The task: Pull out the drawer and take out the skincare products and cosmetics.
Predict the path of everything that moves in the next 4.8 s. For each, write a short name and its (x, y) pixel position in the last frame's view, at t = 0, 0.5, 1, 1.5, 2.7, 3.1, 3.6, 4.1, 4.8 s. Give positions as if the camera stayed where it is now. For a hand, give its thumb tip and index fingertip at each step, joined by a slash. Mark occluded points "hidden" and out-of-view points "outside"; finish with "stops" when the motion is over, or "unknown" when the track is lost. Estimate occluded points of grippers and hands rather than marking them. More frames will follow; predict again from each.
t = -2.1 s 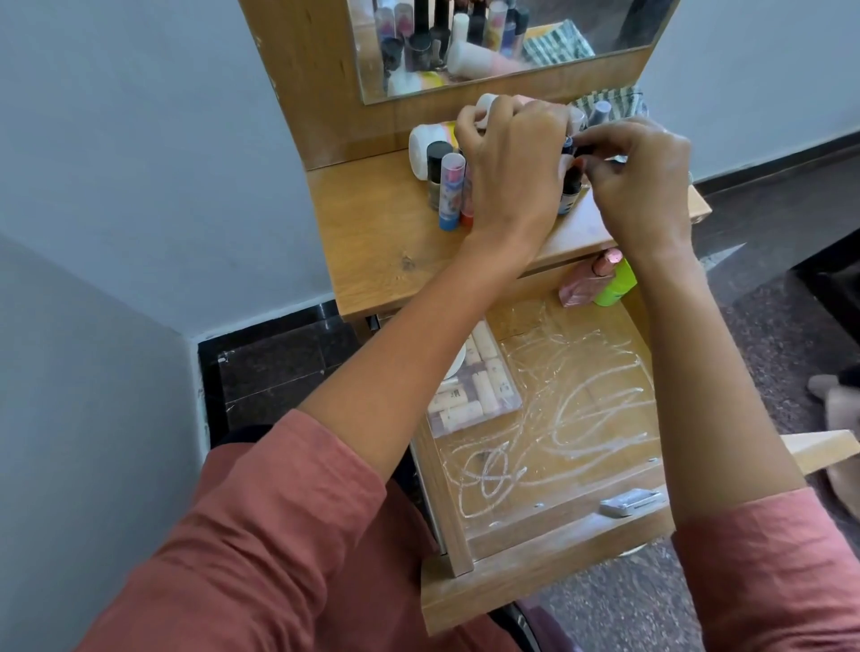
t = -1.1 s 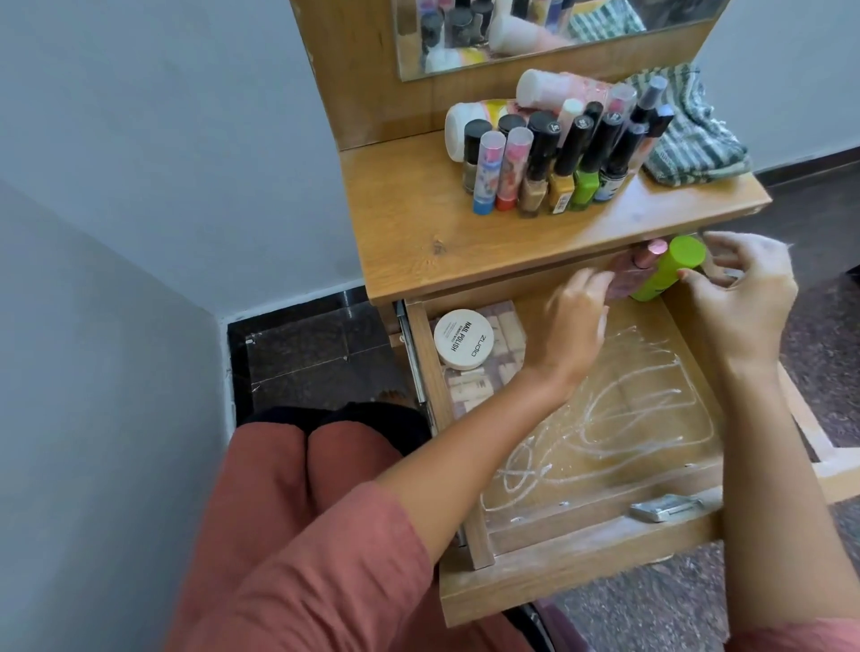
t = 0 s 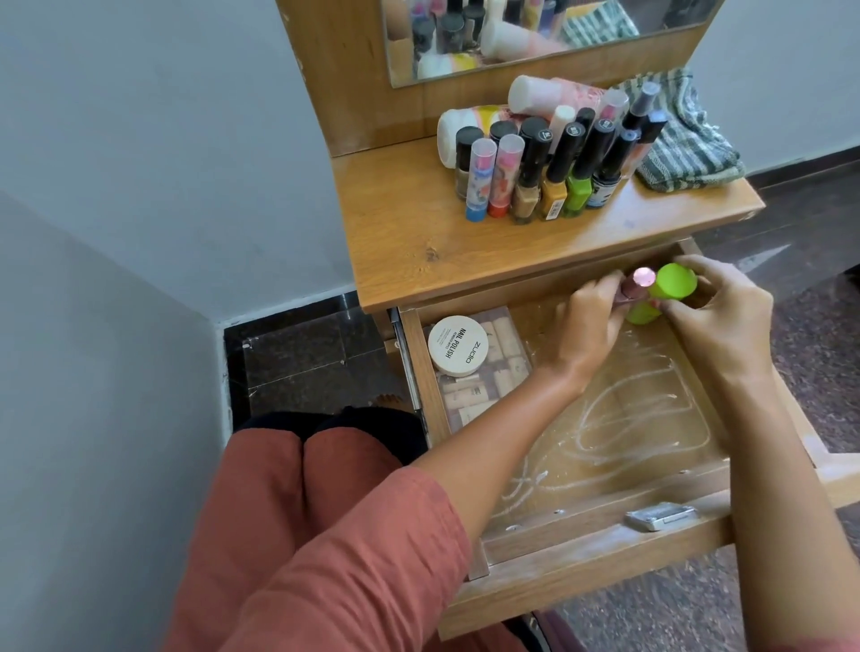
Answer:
pink perfume bottle: (633, 288) (612, 253) (533, 198) (527, 200) (521, 204) stops
lime green bottle: (664, 290) (678, 260) (610, 196) (586, 194) stops
clear plastic box: (485, 367) (485, 367) (485, 367) (485, 367) (482, 377) (482, 377) (483, 377) (490, 378) (505, 372)
round white nail polish remover tub: (458, 345) (458, 345) (458, 345) hidden (447, 358) (447, 356) (449, 356) (459, 356) (476, 353)
left hand: (625, 302)/(621, 276) (628, 264)/(614, 230) (534, 199)/(523, 161) (518, 210)/(512, 160) (523, 420)/(462, 394) (525, 418)/(458, 395) (522, 418)/(459, 396) (523, 411)/(460, 388) (503, 373)/(454, 365)
right hand: (656, 303)/(668, 258) (672, 255)/(726, 185) (603, 190)/(642, 138) (577, 187)/(620, 138) (524, 402)/(530, 359) (517, 368)/(530, 360) (507, 370)/(524, 371) (519, 374)/(536, 371) (535, 367)/(545, 361)

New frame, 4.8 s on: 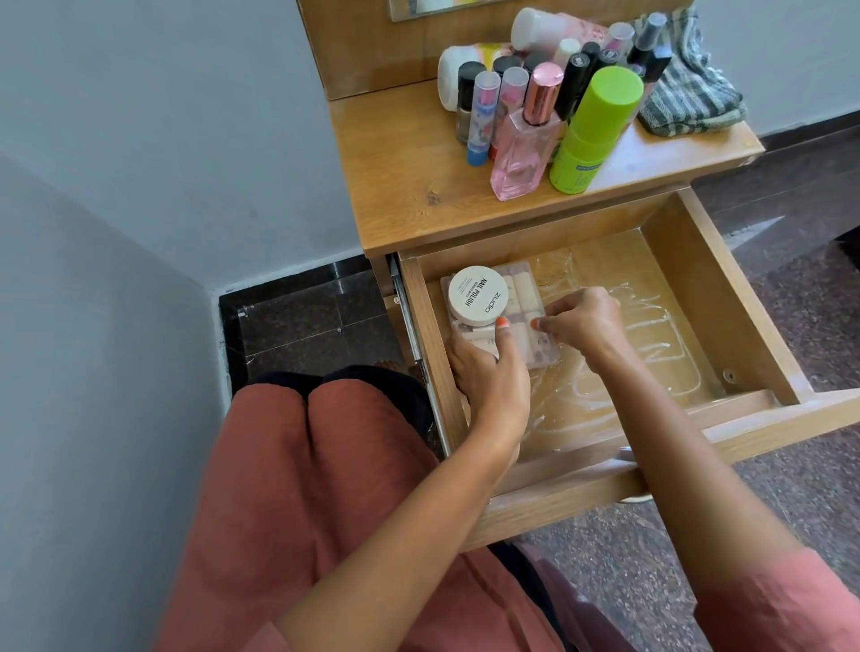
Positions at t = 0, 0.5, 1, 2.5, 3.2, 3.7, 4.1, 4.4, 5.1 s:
clear plastic box: (505, 317) (525, 323) (529, 323) (445, 280) (384, 153) (389, 141) stops
round white nail polish remover tub: (478, 294) (493, 301) (499, 296) (399, 230) (347, 111) (354, 97) stops
left hand: (504, 318)/(455, 314) (505, 313)/(463, 315) (500, 304)/(463, 299) (401, 230)/(356, 241) (348, 112)/(321, 130) (354, 96)/(329, 114) (354, 119)/(333, 122) (342, 178)/(316, 162) (550, 287)/(557, 259)
right hand: (534, 318)/(543, 313) (545, 307)/(551, 305) (533, 279)/(545, 309) (466, 238)/(471, 231) (422, 116)/(430, 107) (423, 111)/(423, 123) (419, 140)/(413, 141) (430, 178)/(424, 166) (584, 256)/(583, 241)

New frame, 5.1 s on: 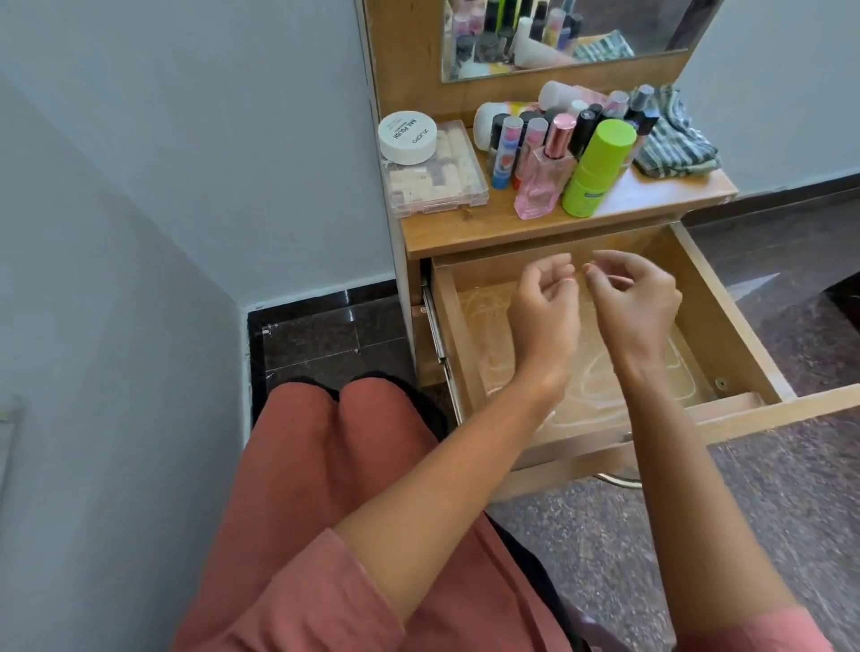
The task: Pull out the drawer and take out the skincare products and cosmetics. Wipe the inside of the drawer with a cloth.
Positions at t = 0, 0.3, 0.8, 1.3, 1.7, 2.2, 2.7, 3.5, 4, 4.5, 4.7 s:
green and white checked cloth: (673, 137) (673, 137) (673, 137) (673, 127) (680, 127) (705, 187) (679, 318) (584, 355) (555, 336) (540, 332) (539, 332)
left hand: (562, 284)/(568, 262) (627, 245)/(627, 220) unknown
right hand: (591, 261)/(589, 251) (654, 234)/(653, 225) (697, 145)/(716, 146) (678, 148)/(702, 153) (692, 159)/(709, 157) (731, 217)/(743, 209) (700, 321)/(705, 305) (606, 324)/(581, 340) (569, 329)/(557, 301) (564, 343)/(549, 313) (549, 331)/(553, 299)

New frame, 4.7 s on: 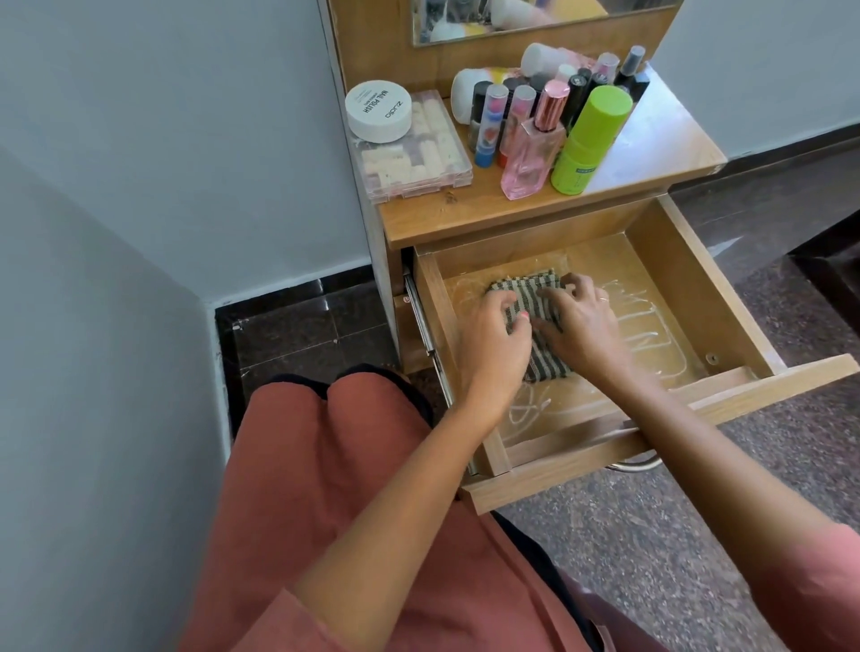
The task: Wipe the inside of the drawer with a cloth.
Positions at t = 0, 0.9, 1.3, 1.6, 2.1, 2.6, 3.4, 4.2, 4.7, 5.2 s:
green and white checked cloth: (532, 320) (548, 281) (496, 294) (484, 293) (476, 308) (485, 335) (530, 286) (534, 282) (595, 263) (605, 264)
left hand: (518, 306)/(510, 282) (448, 307)/(431, 269) stops
right hand: (541, 317)/(542, 282) (525, 291)/(534, 256) (471, 304)/(470, 272) (446, 319)/(443, 276) (464, 327)/(446, 291) (468, 338)/(452, 301) (517, 296)/(511, 261) (508, 302)/(502, 266) (586, 275)/(584, 244) (603, 271)/(603, 246)

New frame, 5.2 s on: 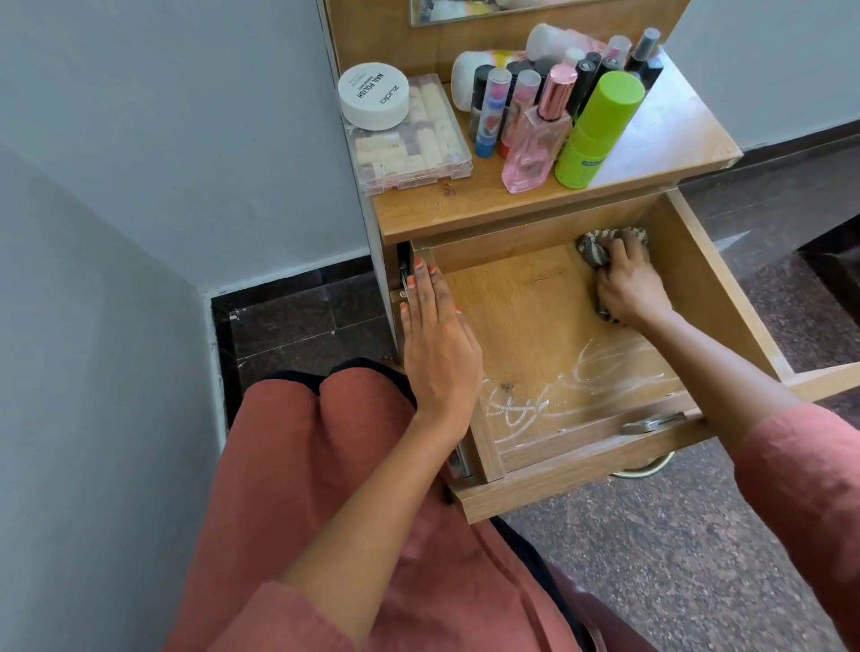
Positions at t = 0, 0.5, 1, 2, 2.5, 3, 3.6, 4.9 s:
green and white checked cloth: (609, 261) (609, 289) (605, 276) (604, 264) (645, 333) (594, 341) (547, 342) (490, 365)
right hand: (607, 267)/(608, 241) (622, 264)/(638, 246) (613, 255)/(638, 229) (602, 281)/(589, 239) (644, 335)/(642, 303) (599, 333)/(590, 298) (550, 328)/(531, 301) (504, 389)/(479, 380)

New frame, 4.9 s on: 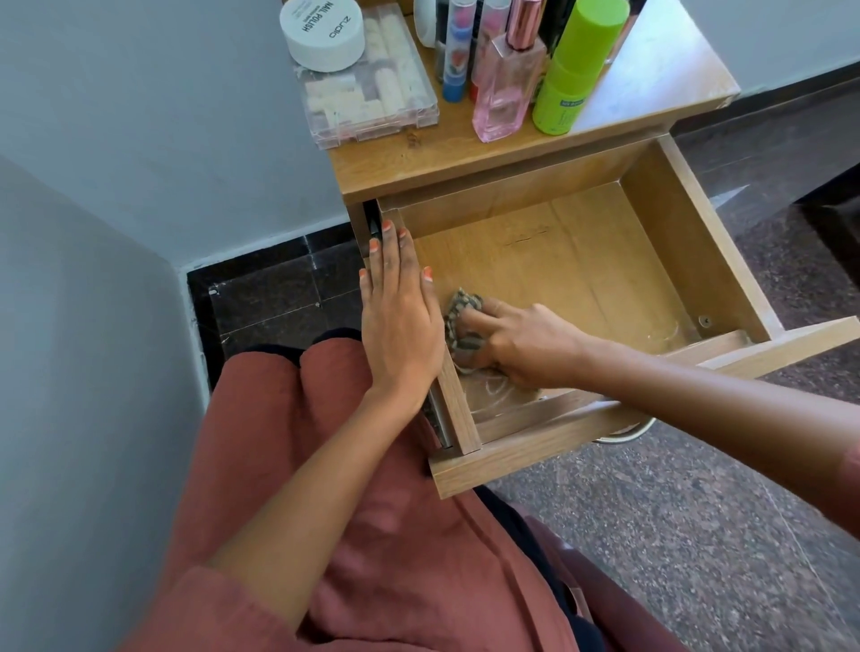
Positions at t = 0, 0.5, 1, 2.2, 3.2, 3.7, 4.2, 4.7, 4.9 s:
green and white checked cloth: (469, 332) (473, 337) (475, 372) (482, 376) (499, 365) (511, 357) (501, 367) (628, 326) (627, 326)
right hand: (484, 357)/(458, 348) (492, 337)/(458, 351) (498, 377)/(478, 396) (505, 378)/(482, 406) (511, 389)/(477, 420) (525, 383)/(484, 401) (505, 383)/(462, 408) (655, 331)/(618, 355) (659, 330)/(617, 354)

